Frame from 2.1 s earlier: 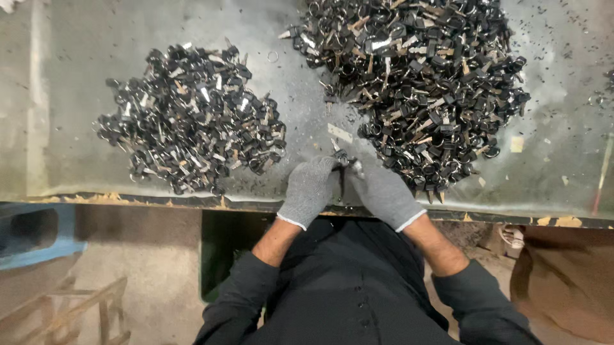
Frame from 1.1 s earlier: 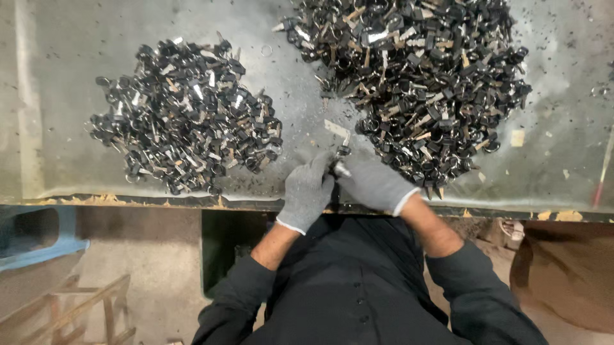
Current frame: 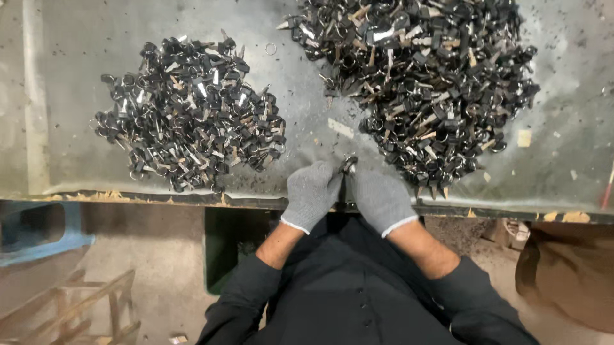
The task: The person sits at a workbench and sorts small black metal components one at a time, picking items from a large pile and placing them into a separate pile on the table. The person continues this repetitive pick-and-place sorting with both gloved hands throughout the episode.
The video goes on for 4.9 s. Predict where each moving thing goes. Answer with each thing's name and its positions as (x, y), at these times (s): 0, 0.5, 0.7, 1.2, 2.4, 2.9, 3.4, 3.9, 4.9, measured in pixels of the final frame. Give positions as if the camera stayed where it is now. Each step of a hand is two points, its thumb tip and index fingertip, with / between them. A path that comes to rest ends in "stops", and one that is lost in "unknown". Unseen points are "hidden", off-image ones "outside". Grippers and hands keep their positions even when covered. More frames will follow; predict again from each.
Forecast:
small metal hand cutter: (351, 169) (357, 175) (366, 179) (366, 180) (355, 170) (357, 163) (357, 166) (362, 161) (351, 168)
black-headed keys on a ring: (330, 91) (330, 91) (330, 91) (334, 127) (354, 151) stops
left hand: (340, 174)/(337, 170) (282, 126)/(279, 109) (296, 98)/(288, 88) (340, 130)/(335, 115) (338, 167)/(344, 156) (341, 166)/(341, 155) (341, 170)/(347, 160) (341, 168)/(344, 157) (337, 172)/(342, 151)
right hand: (357, 169)/(363, 152) (354, 188)/(360, 161) (358, 184)/(371, 156) (353, 184)/(365, 153) (358, 179)/(367, 146) (349, 178)/(355, 166) (369, 167)/(373, 150) (357, 175)/(366, 156) (351, 183)/(354, 173)

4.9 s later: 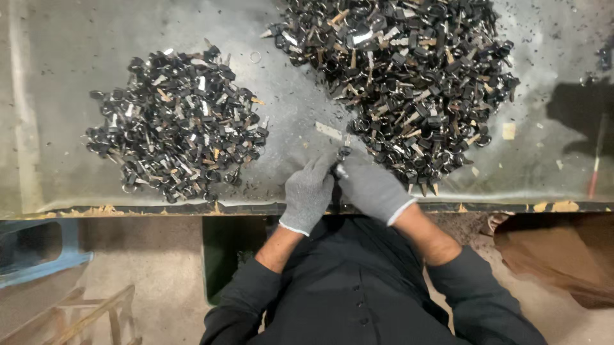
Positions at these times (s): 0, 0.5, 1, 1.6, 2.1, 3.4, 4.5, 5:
black-headed keys on a ring: (343, 151) (345, 155) (337, 154) (343, 161) (334, 153) (336, 152) (331, 156) (329, 151)
left hand: (328, 175)/(331, 153) (329, 179)/(326, 177) (342, 187)/(332, 186) (336, 167)/(337, 153) (327, 171)/(328, 164) (322, 174)/(326, 163) (326, 172)/(328, 159) (320, 177)/(332, 158)
right hand: (342, 185)/(345, 175) (353, 174)/(359, 160) (350, 183)/(356, 164) (359, 185)/(360, 158) (345, 170)/(354, 152) (351, 166)/(356, 159) (345, 174)/(343, 153) (338, 178)/(338, 168)

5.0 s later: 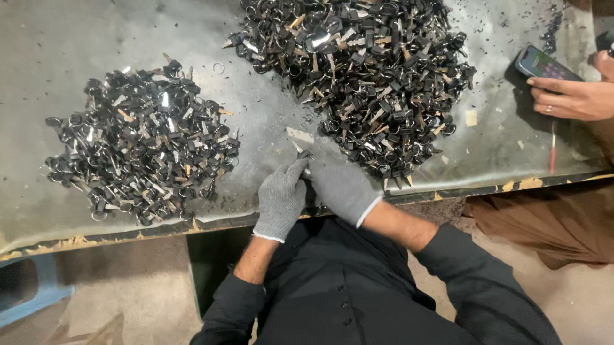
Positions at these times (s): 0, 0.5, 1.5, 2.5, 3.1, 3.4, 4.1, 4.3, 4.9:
small metal hand cutter: (308, 171) (321, 171) (321, 170) (352, 176) (338, 178) (336, 156) (320, 168) stops
black-headed keys on a ring: (303, 154) (312, 166) (311, 157) (240, 162) stops
black-headed keys on a ring: hidden hidden hidden (310, 132) (317, 182) (317, 156) (310, 153) stops
left hand: (298, 181)/(307, 161) (305, 178)/(301, 175) (306, 180)/(304, 176) (314, 139)/(312, 131) (313, 190)/(315, 176) (310, 170)/(306, 147) (308, 174)/(307, 164) stops
right hand: (315, 180)/(314, 171) (326, 180)/(323, 153) (320, 183)/(323, 171) (337, 180)/(348, 162) (331, 188)/(328, 172) (331, 171)/(339, 161) (327, 179)/(331, 161) (322, 179)/(323, 160) (324, 174)/(331, 164)

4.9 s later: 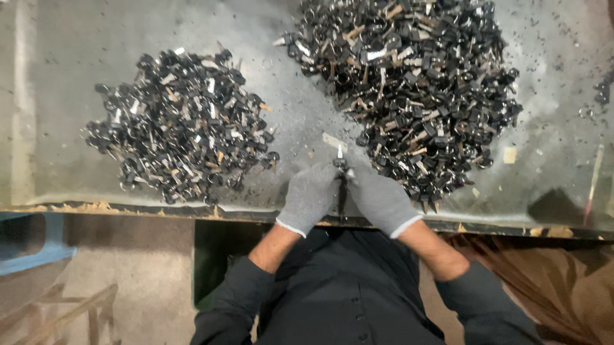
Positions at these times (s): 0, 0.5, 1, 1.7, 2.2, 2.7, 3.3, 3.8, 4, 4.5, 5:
small metal hand cutter: (350, 174) (346, 179) (345, 177) (342, 183) (346, 187) (347, 177) (346, 179) (354, 193) (330, 207) (351, 176) (346, 173)
black-headed keys on a ring: (340, 162) (341, 164) (344, 166) (343, 162) (345, 169) (344, 164) (343, 165) (342, 171) (345, 180) (338, 170) (341, 164)
left hand: (334, 183)/(335, 175) (334, 183)/(335, 174) (334, 182)/(335, 175) (329, 187)/(337, 171) (331, 185)/(326, 184) (334, 185)/(328, 188) (334, 187)/(329, 184) (325, 181)/(328, 168) (341, 180)/(358, 164) (331, 178)/(334, 167) (333, 176)/(336, 165)
right hand: (350, 185)/(358, 176) (356, 179)/(358, 165) (356, 182)/(357, 170) (352, 182)/(355, 175) (348, 193)/(357, 162) (349, 186)/(358, 172) (350, 191)/(360, 179) (351, 210)/(353, 201) (330, 218)/(338, 204) (347, 184)/(352, 170) (359, 178)/(358, 171)

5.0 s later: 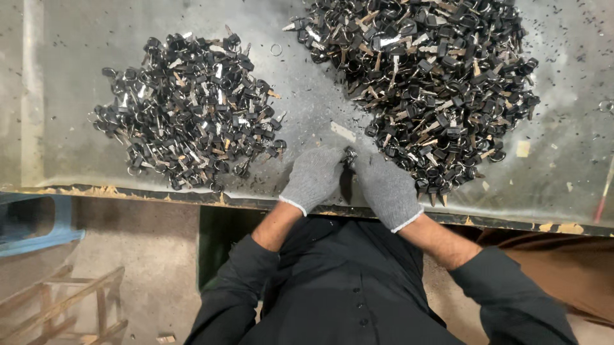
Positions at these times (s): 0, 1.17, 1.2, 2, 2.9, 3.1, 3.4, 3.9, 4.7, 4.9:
right hand: (367, 168)/(365, 161) (353, 177)/(361, 149) (353, 178)/(361, 137) (352, 177)/(361, 167) (358, 172)/(363, 141) (357, 173)/(367, 161) (350, 175)/(358, 167) (355, 171)/(361, 170) (358, 171)/(365, 140) (348, 179)/(357, 164)

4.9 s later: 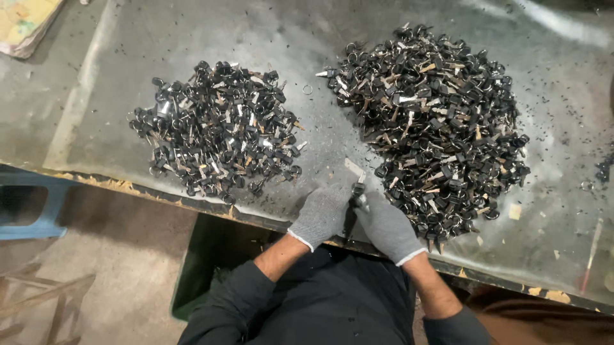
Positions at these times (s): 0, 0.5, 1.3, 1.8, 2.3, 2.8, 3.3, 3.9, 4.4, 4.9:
left hand: (346, 205)/(349, 190) (344, 205)/(349, 196) (341, 208)/(349, 197) (344, 207)/(347, 200) (346, 206)/(346, 200) (345, 206)/(348, 195) (344, 209)/(353, 194) (343, 210)/(355, 196) (342, 207)/(352, 191) (347, 208)/(342, 209)
right hand: (353, 213)/(363, 201) (364, 209)/(369, 202) (357, 215)/(363, 203) (366, 209)/(368, 181) (360, 215)/(362, 180) (365, 210)/(373, 203) (367, 214)/(368, 194) (362, 215)/(364, 188) (350, 216)/(356, 205) (371, 214)/(376, 197)

